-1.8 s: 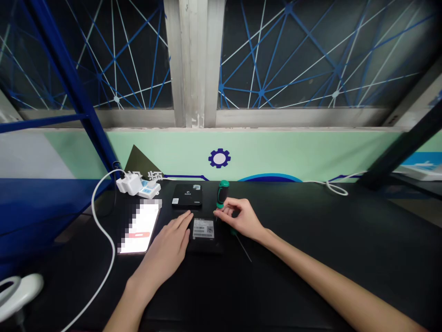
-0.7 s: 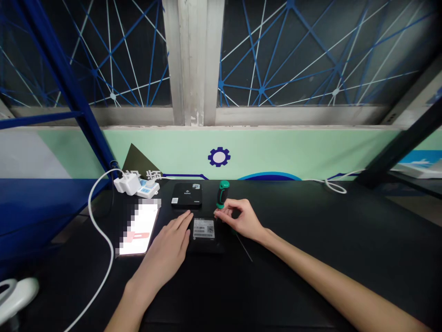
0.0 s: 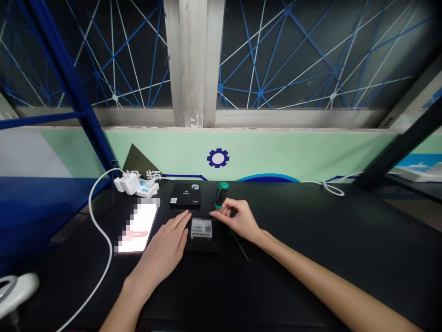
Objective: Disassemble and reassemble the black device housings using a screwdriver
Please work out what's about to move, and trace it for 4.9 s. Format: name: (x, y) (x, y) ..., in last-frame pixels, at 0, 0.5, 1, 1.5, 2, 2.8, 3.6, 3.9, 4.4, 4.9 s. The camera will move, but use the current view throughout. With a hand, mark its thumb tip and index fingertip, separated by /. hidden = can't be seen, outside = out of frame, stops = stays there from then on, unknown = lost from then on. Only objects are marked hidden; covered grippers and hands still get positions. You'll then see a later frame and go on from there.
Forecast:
green and black screwdriver: (218, 206) (217, 204) (217, 204) (218, 204) (236, 195) (236, 218) (241, 231) (241, 231) (242, 236) (240, 236)
right hand: (210, 214)/(220, 217) (213, 211)/(215, 215) (212, 212)/(218, 213) (210, 213)/(220, 213) (227, 197)/(228, 186) (226, 201)/(225, 199) (217, 208)/(219, 204) (223, 210)/(226, 211) (225, 214)/(230, 215) (223, 223)/(226, 214)

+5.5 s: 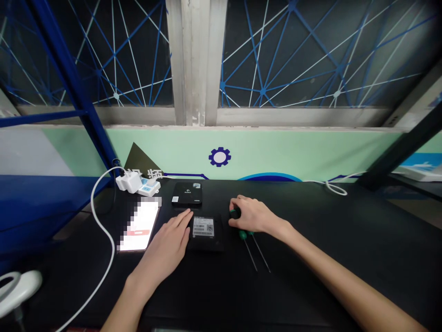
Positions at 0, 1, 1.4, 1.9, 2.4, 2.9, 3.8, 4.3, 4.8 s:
black set-top box: (205, 232) (205, 232) (205, 233) (207, 225) (206, 214) (207, 214) (207, 224) (204, 231) (199, 229)
left hand: (189, 229)/(195, 212) (189, 228)/(195, 211) (189, 228)/(195, 212) (193, 226)/(193, 205) (182, 211)/(187, 199) (180, 207)/(189, 203) (191, 222)/(194, 219) (193, 227)/(192, 209) (195, 228)/(186, 213)
right hand: (230, 222)/(233, 213) (224, 232)/(218, 206) (216, 256)/(209, 210) (218, 251)/(215, 197) (221, 227)/(221, 191) (227, 222)/(220, 212) (217, 248)/(212, 223) (224, 251)/(212, 235) (226, 225)/(217, 217)

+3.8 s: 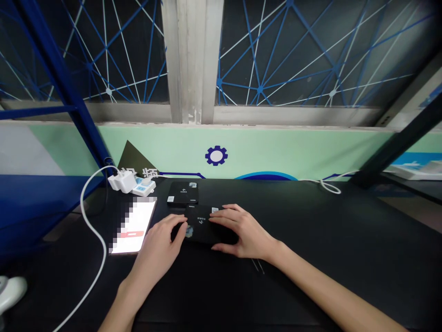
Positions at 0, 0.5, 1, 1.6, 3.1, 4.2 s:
black set-top box: (202, 224) (200, 231) (194, 230) (199, 233) (206, 229) (212, 209)
left hand: (186, 222)/(189, 219) (188, 228)/(187, 209) (190, 229)/(181, 213) (194, 232)/(181, 212) (185, 227)/(188, 226) (184, 234)/(191, 233)
right hand: (213, 248)/(208, 224) (219, 252)/(207, 235) (223, 226)/(213, 217) (226, 217)/(222, 212) (214, 252)/(206, 224) (221, 223)/(215, 220)

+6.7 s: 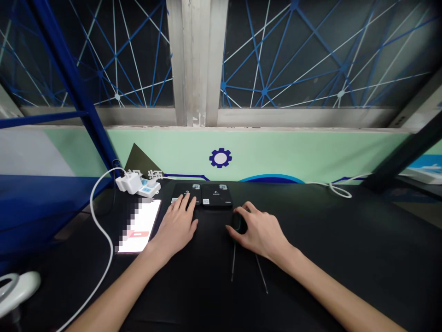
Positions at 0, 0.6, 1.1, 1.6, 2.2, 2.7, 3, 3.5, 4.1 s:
black set-top box: (186, 195) (184, 206) (185, 213) (186, 224) (201, 236) (202, 233) (202, 230) stops
green and black screwdriver: (255, 251) (252, 248) (249, 249) (254, 244) stops
green and black screwdriver: (235, 243) (235, 240) (236, 242) (241, 237) (238, 233) stops
left hand: (194, 219)/(195, 199) (192, 232)/(194, 216) (189, 230)/(194, 216) (189, 237)/(196, 230) (200, 243)/(207, 228) (197, 233)/(193, 212) (196, 234)/(192, 212) (200, 240)/(191, 211) (197, 235)/(187, 211)
right hand: (229, 224)/(236, 213) (230, 222)/(230, 213) (230, 224)/(231, 214) (234, 220)/(231, 210) (234, 216)/(231, 208) (233, 216)/(232, 209) (231, 215)/(231, 209) (222, 221)/(219, 205) (225, 219)/(221, 207)

